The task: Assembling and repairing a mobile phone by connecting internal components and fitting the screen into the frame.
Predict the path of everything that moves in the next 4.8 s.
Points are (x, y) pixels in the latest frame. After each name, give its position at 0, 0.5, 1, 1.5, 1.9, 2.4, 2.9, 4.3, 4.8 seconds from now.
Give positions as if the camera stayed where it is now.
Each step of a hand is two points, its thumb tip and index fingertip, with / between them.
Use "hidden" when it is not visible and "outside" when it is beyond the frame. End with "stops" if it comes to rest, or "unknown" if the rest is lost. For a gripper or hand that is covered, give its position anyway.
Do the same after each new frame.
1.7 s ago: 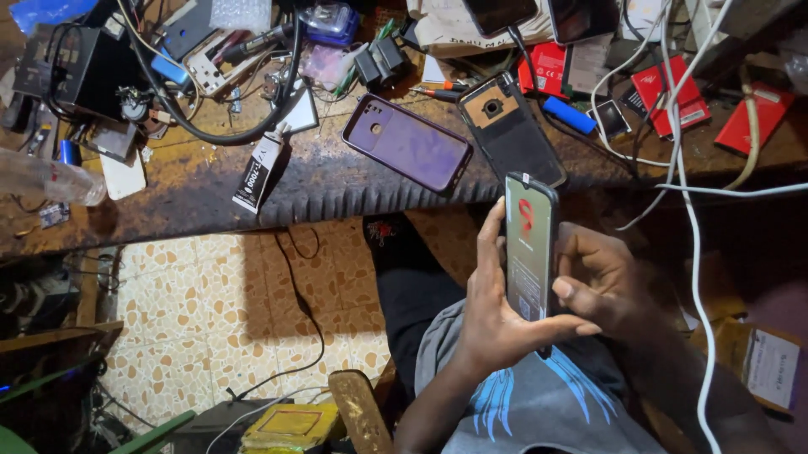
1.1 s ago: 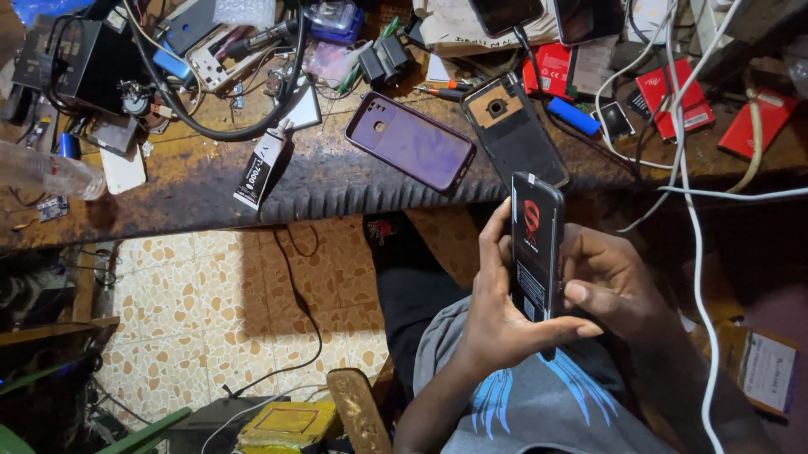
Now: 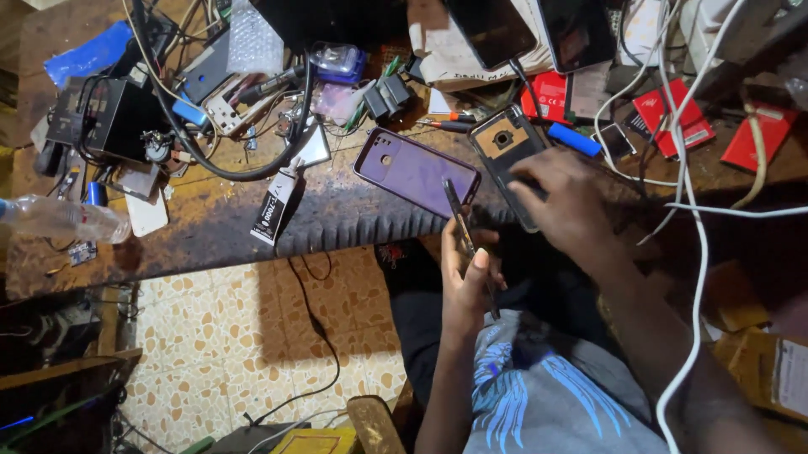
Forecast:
black smartphone with exposed battery: (470, 246) (473, 234) (478, 225) (458, 233) (449, 235) (473, 239) (470, 234) (465, 235) (442, 245)
dark phone back cover with copper patch: (518, 165) (508, 163) (515, 171) (519, 172) (517, 175) (519, 182) (516, 181) (519, 185) (550, 188)
left hand: (481, 251)/(465, 212) (484, 236)/(472, 196) (488, 230)/(475, 191) (439, 239)/(468, 191) (405, 251)/(488, 184) (461, 243)/(499, 228) (461, 232)/(494, 231) (471, 244)/(484, 216) (405, 258)/(481, 197)
right hand: (509, 187)/(509, 171) (501, 193)/(503, 185) (530, 174)/(538, 172) (532, 150)/(539, 135) (529, 152)/(535, 140) (545, 153)/(538, 145) (528, 164)/(531, 149) (533, 154)/(539, 150) (571, 150)/(570, 153)

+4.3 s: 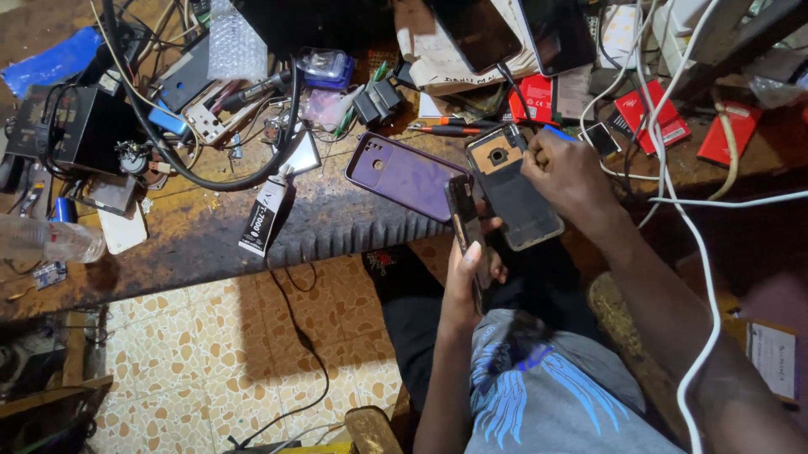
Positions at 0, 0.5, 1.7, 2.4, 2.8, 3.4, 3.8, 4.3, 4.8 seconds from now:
black smartphone with exposed battery: (468, 237) (448, 247) (492, 243) (489, 250) (490, 248) (497, 248) (501, 256) (495, 256) (493, 252)
dark phone back cover with copper patch: (514, 187) (547, 189) (526, 203) (525, 210) (525, 207) (526, 209) (526, 211) (521, 206) (519, 209)
left hand: (476, 246)/(485, 217) (412, 261)/(484, 199) (468, 247)/(516, 251) (483, 271)/(515, 225) (492, 274)/(513, 216) (503, 273)/(528, 242) (511, 282)/(526, 228) (504, 286)/(514, 219) (501, 284)/(521, 242)
right hand: (528, 157)/(533, 152) (566, 152)/(565, 155) (539, 167)/(535, 165) (536, 172)/(528, 174) (529, 173)/(527, 173) (535, 172)/(531, 171) (534, 181)/(534, 173) (540, 179)/(531, 163) (535, 176)/(527, 162)

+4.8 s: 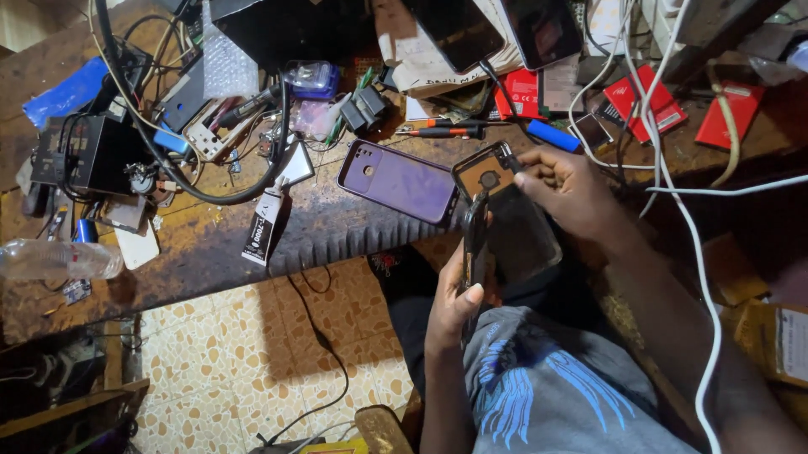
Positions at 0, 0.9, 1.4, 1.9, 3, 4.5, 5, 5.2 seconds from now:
black smartphone with exposed battery: (473, 261) (492, 265) (486, 269) (498, 266) (501, 268) (488, 251) (498, 247) (501, 245)
left hand: (478, 294)/(504, 248) (499, 293)/(514, 230) (495, 297)/(505, 235) (512, 307)/(502, 233) (516, 321)/(496, 230) (509, 281)/(483, 205) (520, 274)/(489, 202) (527, 272)/(490, 200)
right hand: (522, 178)/(513, 164) (526, 178)/(520, 168) (526, 184)/(523, 175) (531, 180)/(534, 182) (534, 188)/(534, 178) (516, 177)/(519, 167) (512, 163)/(524, 161) (507, 165)/(521, 157)

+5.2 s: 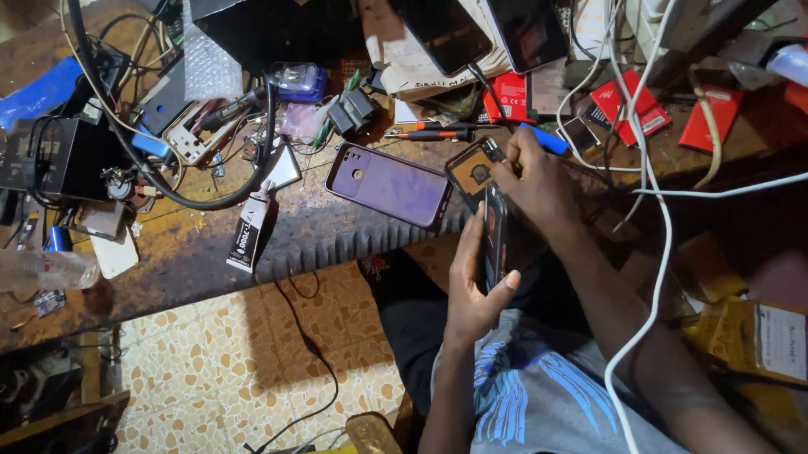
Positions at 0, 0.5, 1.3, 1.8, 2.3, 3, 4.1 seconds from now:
black smartphone with exposed battery: (494, 248) (480, 248) (481, 248) (496, 249) (482, 245) (473, 249) (474, 257)
left hand: (520, 275)/(481, 203) (498, 269)/(477, 203) (500, 273)/(473, 204) (518, 281)/(489, 209) (503, 274)/(477, 204) (489, 271)/(477, 209) (488, 280)/(472, 209)
right hand: (498, 167)/(511, 160) (512, 162)/(507, 159) (512, 177)/(505, 160) (512, 176)/(503, 162) (501, 169)/(485, 154) (500, 175)/(488, 166) (500, 178)/(495, 153)

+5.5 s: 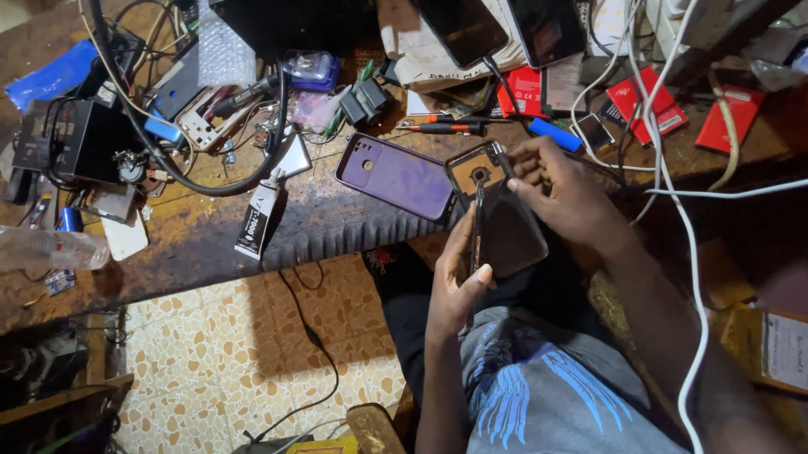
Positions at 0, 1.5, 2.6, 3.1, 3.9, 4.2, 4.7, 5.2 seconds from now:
black smartphone with exposed battery: (476, 250) (491, 252) (463, 262) (477, 259) (485, 262) stops
left hand: (492, 271)/(475, 203) (518, 283)/(483, 207) (478, 285)/(465, 214) (498, 299)/(473, 215) (508, 300)/(474, 217) (503, 293)/(474, 214) (500, 291)/(472, 213) (508, 297)/(478, 214)
right hand: (516, 186)/(516, 152) (504, 176)/(508, 171) (504, 183)/(496, 167) (502, 179)/(494, 168) (500, 181)/(502, 167) (505, 188)/(506, 171) stops

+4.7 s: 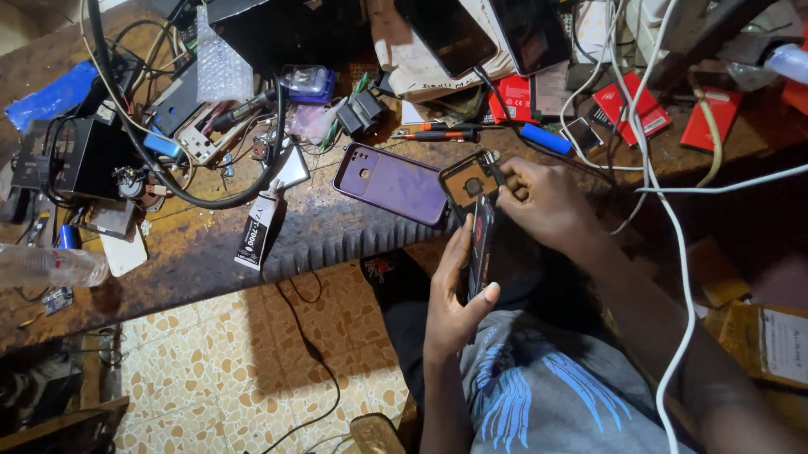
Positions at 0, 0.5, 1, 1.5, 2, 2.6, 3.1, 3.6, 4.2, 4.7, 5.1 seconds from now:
black smartphone with exposed battery: (480, 257) (485, 259) (487, 258) (485, 257) (494, 260) (493, 249) (505, 263) (492, 258) (471, 231) (473, 210) (475, 214)
dark phone back cover with copper patch: (499, 218) (503, 218) (504, 219) (504, 218) (508, 218) (503, 205) (508, 209) (504, 210) (511, 190) (503, 196) (502, 207)
left hand: (499, 289)/(469, 215) (508, 294)/(475, 216) (509, 293)/(476, 215) (506, 293)/(476, 216) (515, 295)/(483, 219) (517, 283)/(487, 206) (538, 306)/(488, 215) (519, 295)/(480, 213) (500, 264)/(463, 198) (474, 213)/(453, 184) (479, 217)/(455, 185)
right hand: (502, 192)/(501, 177) (501, 190)/(498, 176) (505, 189)/(502, 172) (507, 184)/(504, 175) (513, 179)/(511, 172) (518, 173)/(514, 159) (516, 181)/(512, 159) (517, 179)/(507, 160) (532, 208)/(520, 193) (522, 225)/(520, 210) (505, 243)/(505, 200)

